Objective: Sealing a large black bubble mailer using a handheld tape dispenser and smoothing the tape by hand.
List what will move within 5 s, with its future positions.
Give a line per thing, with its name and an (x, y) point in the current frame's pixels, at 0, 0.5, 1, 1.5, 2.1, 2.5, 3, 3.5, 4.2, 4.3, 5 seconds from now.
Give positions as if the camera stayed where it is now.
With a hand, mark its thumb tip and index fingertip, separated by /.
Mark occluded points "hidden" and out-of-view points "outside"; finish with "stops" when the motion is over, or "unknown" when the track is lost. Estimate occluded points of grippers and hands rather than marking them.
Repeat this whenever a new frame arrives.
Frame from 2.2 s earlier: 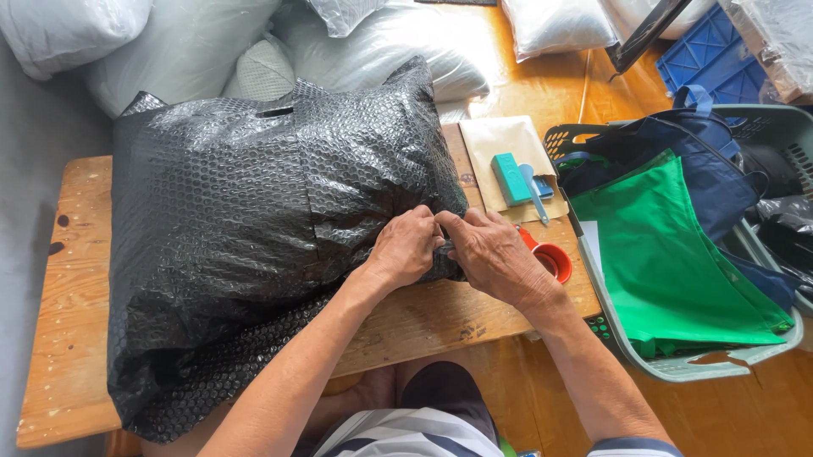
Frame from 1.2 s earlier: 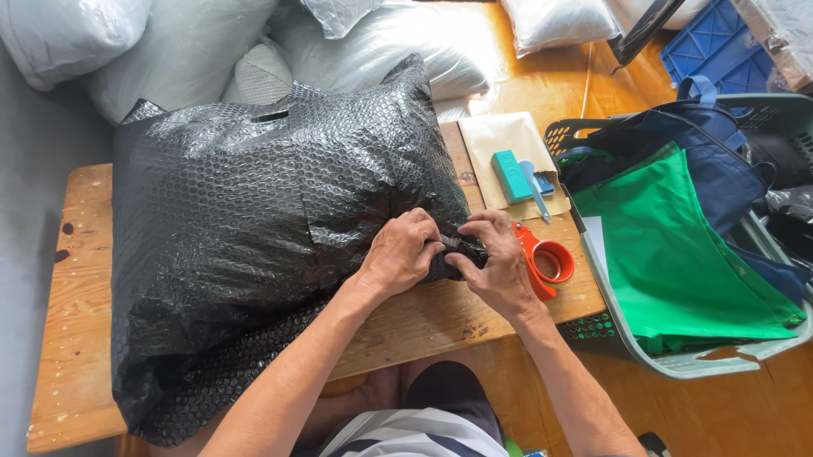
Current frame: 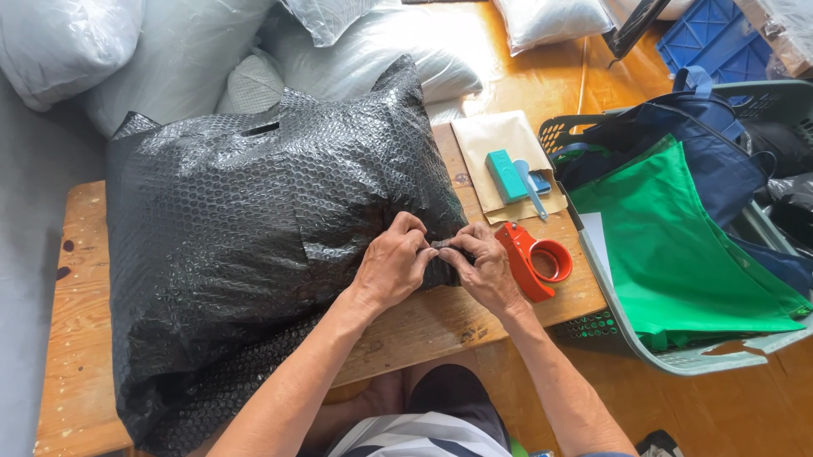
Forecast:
left hand: (431, 251)/(424, 252) (427, 242)/(415, 241) (426, 228)/(414, 233) (425, 224)/(415, 227) (424, 216)/(413, 212) (380, 249)/(374, 227) (343, 287)/(344, 270) (335, 295)/(339, 269) (318, 301)/(325, 284) (318, 301)/(325, 285) (348, 301)/(365, 268)
right hand: (442, 252)/(444, 248) (434, 249)/(450, 241) (433, 234)/(449, 241) (437, 226)/(446, 238) (432, 233)/(437, 211) (419, 226)/(445, 211) (357, 295)/(353, 283) (346, 298)/(351, 303) (335, 312)/(338, 314) (334, 311)/(337, 313) (355, 288)/(367, 289)

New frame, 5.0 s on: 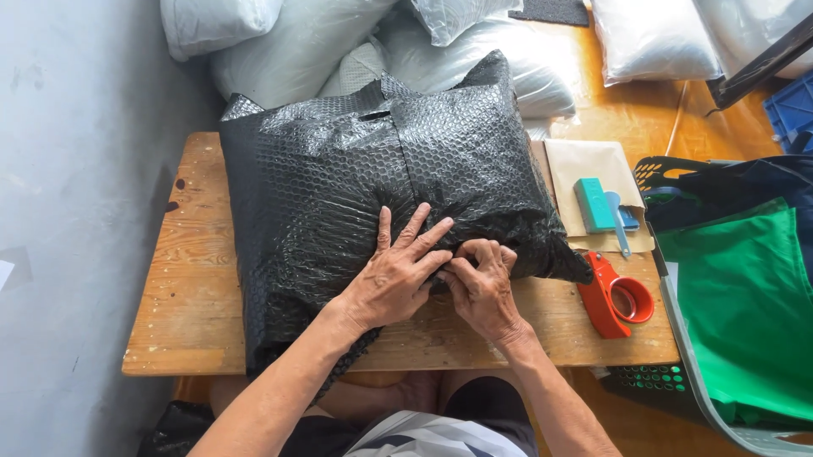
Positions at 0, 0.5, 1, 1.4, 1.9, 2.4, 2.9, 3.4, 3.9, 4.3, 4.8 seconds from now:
left hand: (422, 282)/(447, 254) (415, 278)/(418, 265) (417, 284)/(428, 254) (415, 273)/(421, 261) (430, 277)/(423, 261) (428, 270)/(417, 262) (421, 265)/(418, 263) (425, 271)/(425, 256) (422, 268)/(427, 256) (425, 272)/(428, 261) (428, 268)/(421, 271)
right hand: (438, 270)/(448, 273) (427, 265)/(434, 264) (425, 262)/(435, 267) (424, 262)/(442, 259) (434, 276)/(434, 269) (434, 280)/(437, 282) (429, 267)/(432, 269) (429, 265)/(434, 262) (441, 267)/(445, 267) (447, 268)/(446, 276) (441, 272)/(447, 264)

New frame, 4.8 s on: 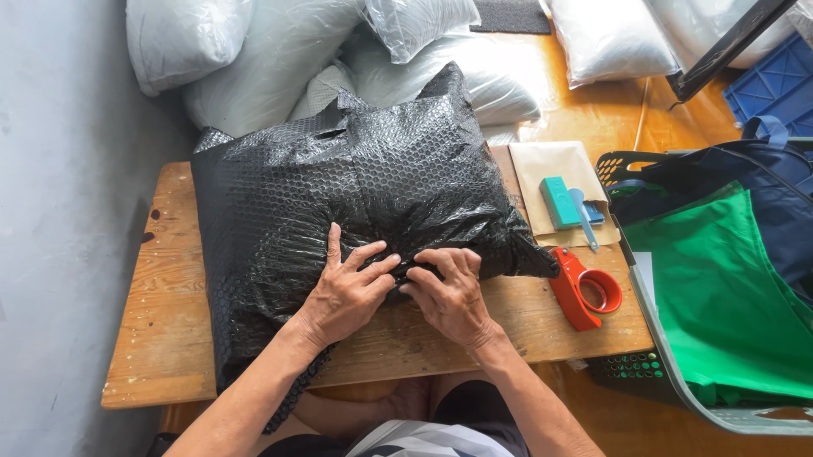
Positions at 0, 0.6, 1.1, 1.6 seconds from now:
right hand: (402, 282)/(408, 273) (425, 272)/(453, 262) (395, 280)/(399, 279) (399, 272)/(402, 270)

